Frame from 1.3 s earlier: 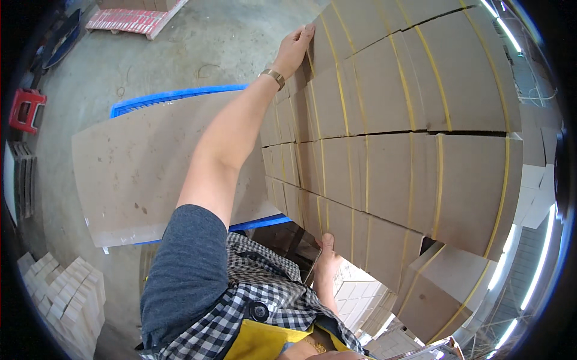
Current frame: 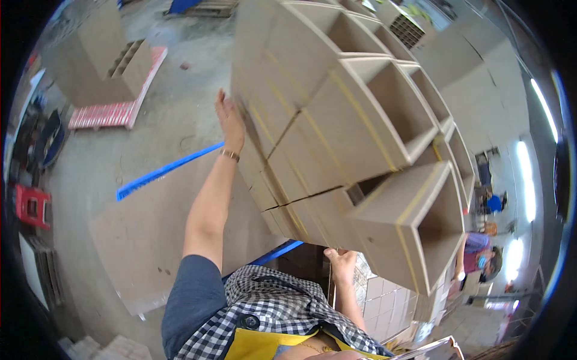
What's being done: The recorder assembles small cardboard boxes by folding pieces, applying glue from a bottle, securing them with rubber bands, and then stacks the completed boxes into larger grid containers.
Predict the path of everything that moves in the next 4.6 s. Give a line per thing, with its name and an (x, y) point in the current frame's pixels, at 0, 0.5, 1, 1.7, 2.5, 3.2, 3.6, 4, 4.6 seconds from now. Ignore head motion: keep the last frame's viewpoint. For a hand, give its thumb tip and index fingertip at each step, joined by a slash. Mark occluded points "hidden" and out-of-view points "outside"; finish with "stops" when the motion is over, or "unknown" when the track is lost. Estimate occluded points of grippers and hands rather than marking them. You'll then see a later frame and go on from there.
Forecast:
stack of rubber-banded cardboard boxes: (316, 135) (321, 100) (342, 123) (328, 118) (339, 129) (322, 142) (319, 150) (324, 159) (324, 159)
open cardboard box with yellow rubber band: (410, 225) (417, 213) (414, 195) (413, 195) (413, 195) (413, 195) (413, 195) (413, 195) hidden
left hand: (229, 99)/(222, 90) (377, 263)/(408, 261) (377, 237)/(416, 219) (231, 25)/(246, 26) (223, 86)/(212, 65) (313, 220)/(300, 205) (305, 223)/(293, 208) (265, 227)/(262, 222) (239, 287)/(233, 282)
right hand: (324, 251)/(331, 242) (345, 217)/(376, 197) (371, 219)/(390, 199) (417, 200)/(410, 177) (416, 207)/(413, 183) (359, 239)/(384, 213) (357, 239)/(375, 215) (358, 274)/(360, 267) (323, 332)/(327, 328)

